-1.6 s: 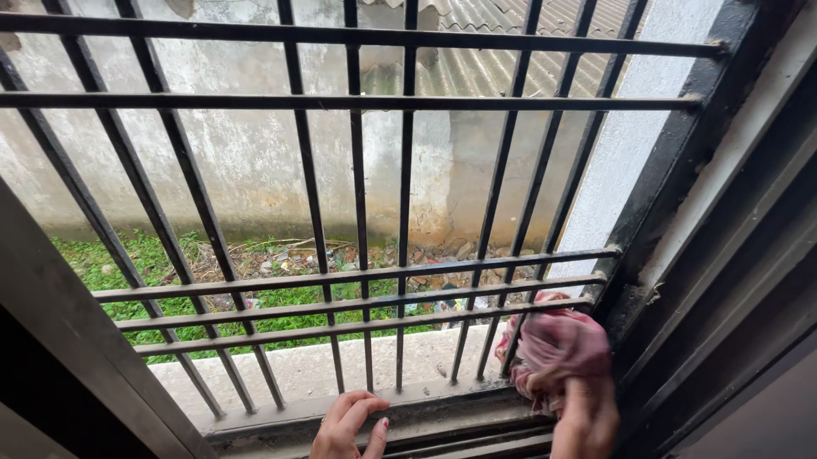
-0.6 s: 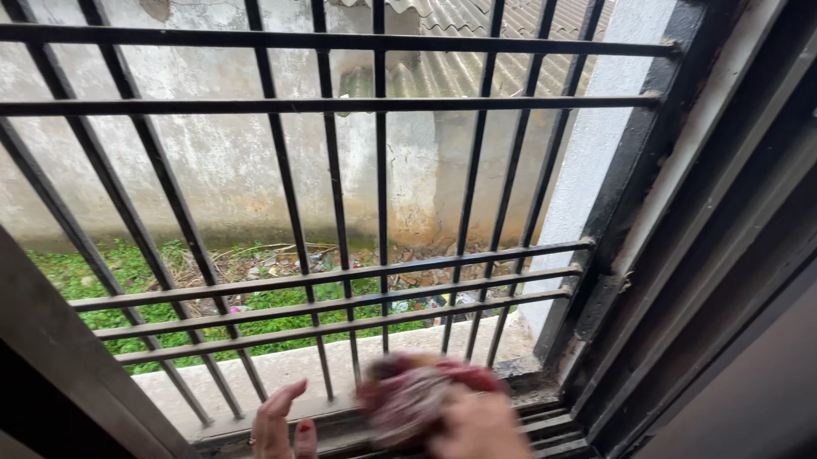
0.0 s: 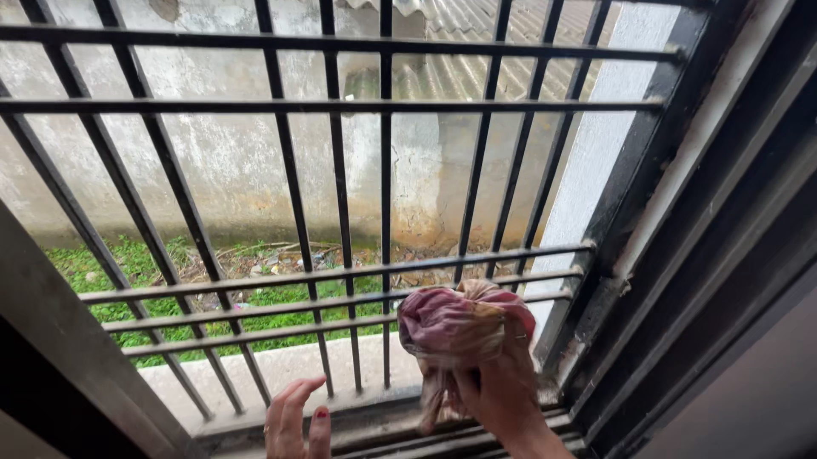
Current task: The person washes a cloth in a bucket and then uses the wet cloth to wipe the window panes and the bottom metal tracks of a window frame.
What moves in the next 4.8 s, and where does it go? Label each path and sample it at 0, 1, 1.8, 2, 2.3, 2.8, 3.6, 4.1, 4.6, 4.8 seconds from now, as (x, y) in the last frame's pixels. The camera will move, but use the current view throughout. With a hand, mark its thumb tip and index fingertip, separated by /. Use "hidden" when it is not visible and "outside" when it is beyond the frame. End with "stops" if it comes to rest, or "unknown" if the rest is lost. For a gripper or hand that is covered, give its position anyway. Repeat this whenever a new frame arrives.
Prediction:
pink and beige cloth: (465, 334) (464, 370) (478, 412) (363, 440) (487, 407) (365, 422) (355, 438) (302, 446) (325, 425) (315, 433)
left hand: (319, 406)/(318, 384) (354, 411)/(359, 394) (344, 414)/(352, 394) (314, 430)/(319, 394) (303, 431)/(310, 394) (248, 452)/(249, 403) (237, 451)/(249, 408) (262, 455)/(263, 408) (276, 449)/(274, 409) (277, 451)/(271, 411)
right hand: (462, 375)/(475, 333) (464, 391)/(474, 360) (458, 454)/(459, 403) (372, 457)/(370, 422) (498, 438)/(488, 391) (415, 418)/(402, 385) outside/(373, 398) outside outside/(323, 456) (326, 454)/(324, 448)

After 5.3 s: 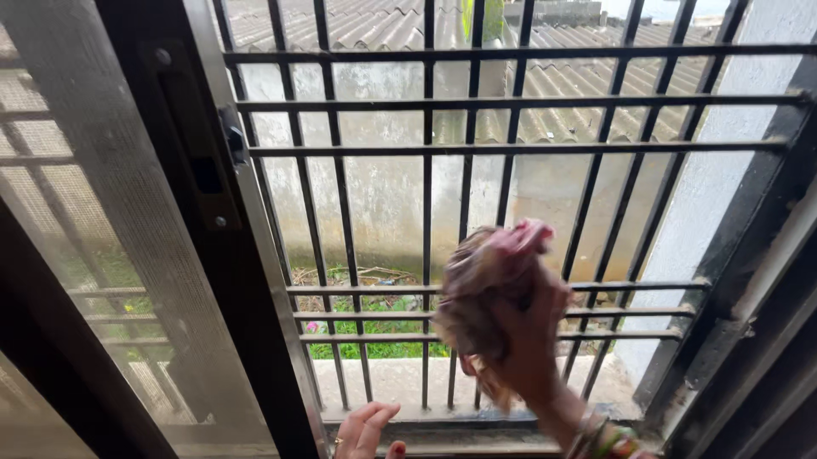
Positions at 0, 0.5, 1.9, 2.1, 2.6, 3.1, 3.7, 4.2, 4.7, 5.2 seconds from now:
pink and beige cloth: (489, 293) (536, 326) (420, 353) (450, 274) (435, 169) (476, 247) (391, 279) (508, 312) (402, 323) (404, 348)
left hand: (398, 436)/(391, 410) (382, 431)/(385, 415) (426, 374)/(380, 327) (449, 315)/(430, 254) (429, 245)/(409, 186) (451, 294)/(450, 252) (393, 278)/(381, 234) (411, 315)/(391, 244) (357, 287)/(344, 228) (354, 296)/(363, 241)
right hand: (451, 323)/(462, 280) (535, 332)/(534, 305) (417, 377)/(404, 334) (457, 313)/(455, 276) (436, 233)/(433, 183) (454, 283)/(471, 232) (367, 327)/(367, 273) (468, 348)/(460, 310) (373, 354)/(364, 334) (374, 387)/(360, 363)

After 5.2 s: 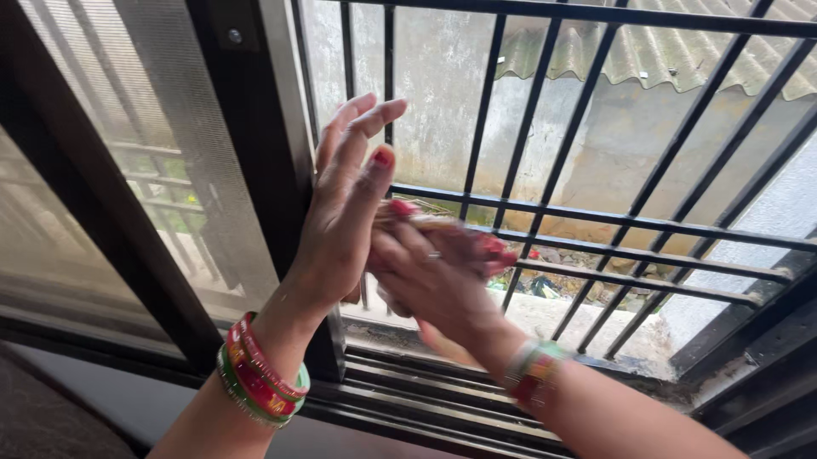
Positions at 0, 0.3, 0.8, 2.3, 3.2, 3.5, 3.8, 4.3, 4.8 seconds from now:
pink and beige cloth: (437, 255) (472, 280) (530, 295) (491, 314) (613, 357) (510, 384) (403, 361) (565, 395) (596, 400)
left hand: (383, 163)/(403, 110) (374, 167)/(403, 117) (462, 172)/(476, 147) (496, 209)/(472, 190) (505, 217)/(468, 191) (510, 221)/(467, 185) (499, 211)/(465, 187) (511, 218)/(472, 192) (507, 239)/(473, 184)
right hand: (400, 289)/(387, 262) (472, 300)/(470, 283) (530, 313)/(538, 288) (484, 342)/(468, 330) (626, 380)/(642, 357) (506, 397)/(515, 374) (415, 371)/(404, 348) (607, 367)/(583, 360) (667, 436)/(656, 334)

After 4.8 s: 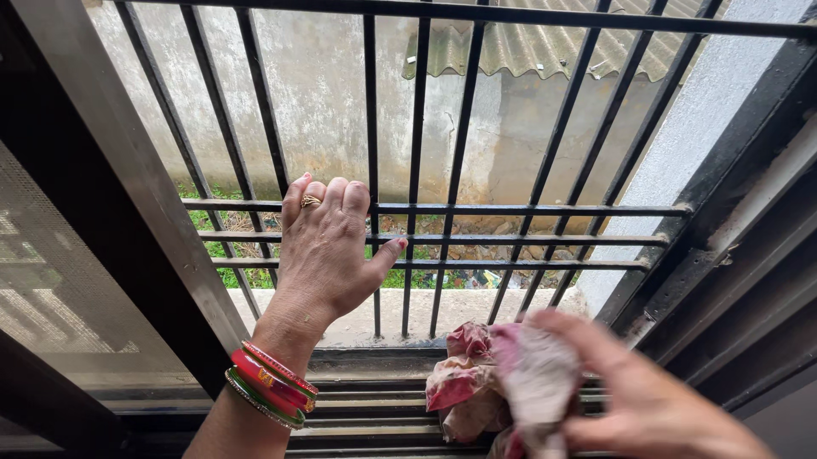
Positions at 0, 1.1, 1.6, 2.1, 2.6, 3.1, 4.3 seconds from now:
pink and beige cloth: (504, 385) (411, 376) (351, 398) (550, 399) (487, 305) (418, 406) (450, 423)
left hand: (400, 245)/(360, 194) (386, 249)/(359, 203) (379, 255)/(360, 207) (405, 257)/(370, 205) (453, 306)/(459, 271) (379, 418)/(381, 398) (332, 406)/(329, 373)
right hand: (565, 404)/(545, 313) (409, 432)/(408, 401) (346, 451)/(335, 446) (564, 435)/(547, 408) (466, 382)/(467, 330) outside/(398, 408) (470, 447)/(451, 410)

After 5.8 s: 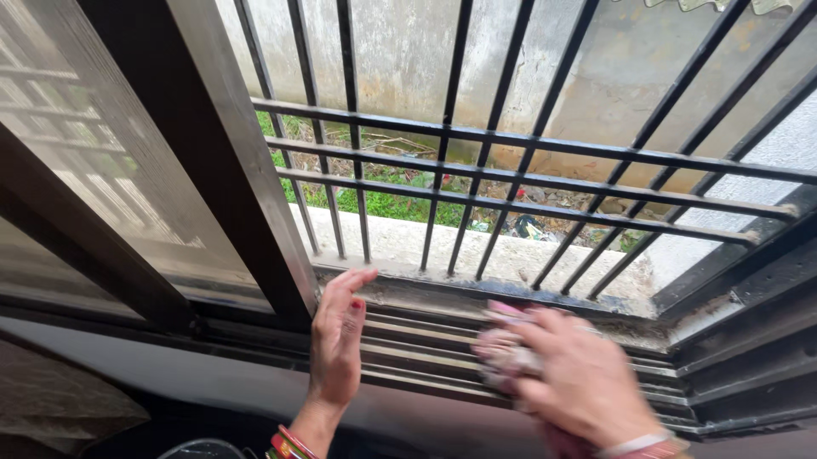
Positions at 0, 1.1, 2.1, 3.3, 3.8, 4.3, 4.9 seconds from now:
pink and beige cloth: (521, 357) (460, 345) (634, 385) outside outside outside outside
left hand: (360, 299)/(375, 272) (387, 298)/(392, 277) (394, 304)/(404, 298) (414, 316)/(413, 297) (770, 353)/(778, 270) (788, 365)/(805, 309) (717, 351)/(726, 327)
right hand: (515, 381)/(505, 320) (466, 391)/(466, 333) (616, 400)/(643, 350) (810, 376)/outside (781, 390)/(797, 355) outside outside

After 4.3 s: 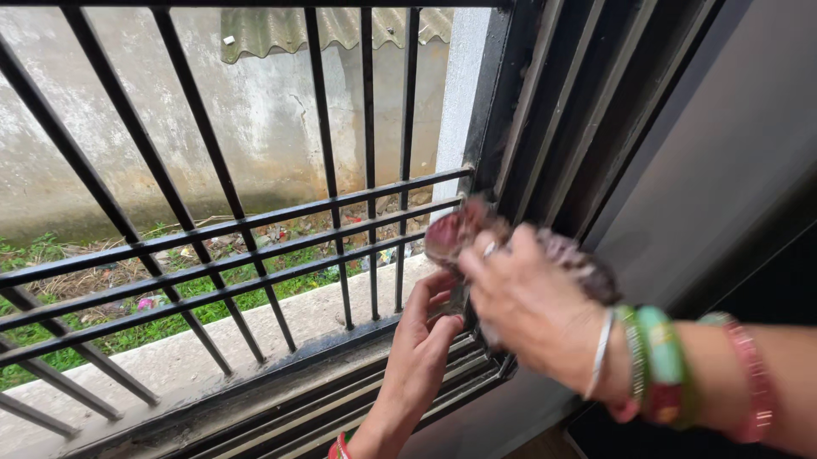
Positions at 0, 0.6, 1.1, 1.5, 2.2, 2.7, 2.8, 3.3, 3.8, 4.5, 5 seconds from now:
pink and beige cloth: (517, 255) (512, 344) (497, 319) (499, 222) (416, 213) (419, 200) (416, 137) (432, 163) (354, 193) (384, 67) (379, 153)
left hand: (460, 319)/(461, 273) (432, 328)/(438, 304) (424, 329)/(436, 311) (402, 316)/(416, 303) (319, 241)/(285, 181) (282, 267)/(286, 199) (281, 268)/(286, 199) (274, 275)/(284, 197) (277, 264)/(263, 175) (271, 284)/(272, 187) (280, 289)/(282, 188)
right hand: (509, 316)/(514, 284) (491, 402)/(507, 382) (479, 363)/(493, 347) (481, 288)/(488, 267) (385, 226)/(428, 176) (402, 214)/(433, 138) (423, 169)/(440, 90) (418, 184)/(417, 149) (371, 223)/(350, 174) (378, 90)/(417, 36) (373, 79)/(381, 87)

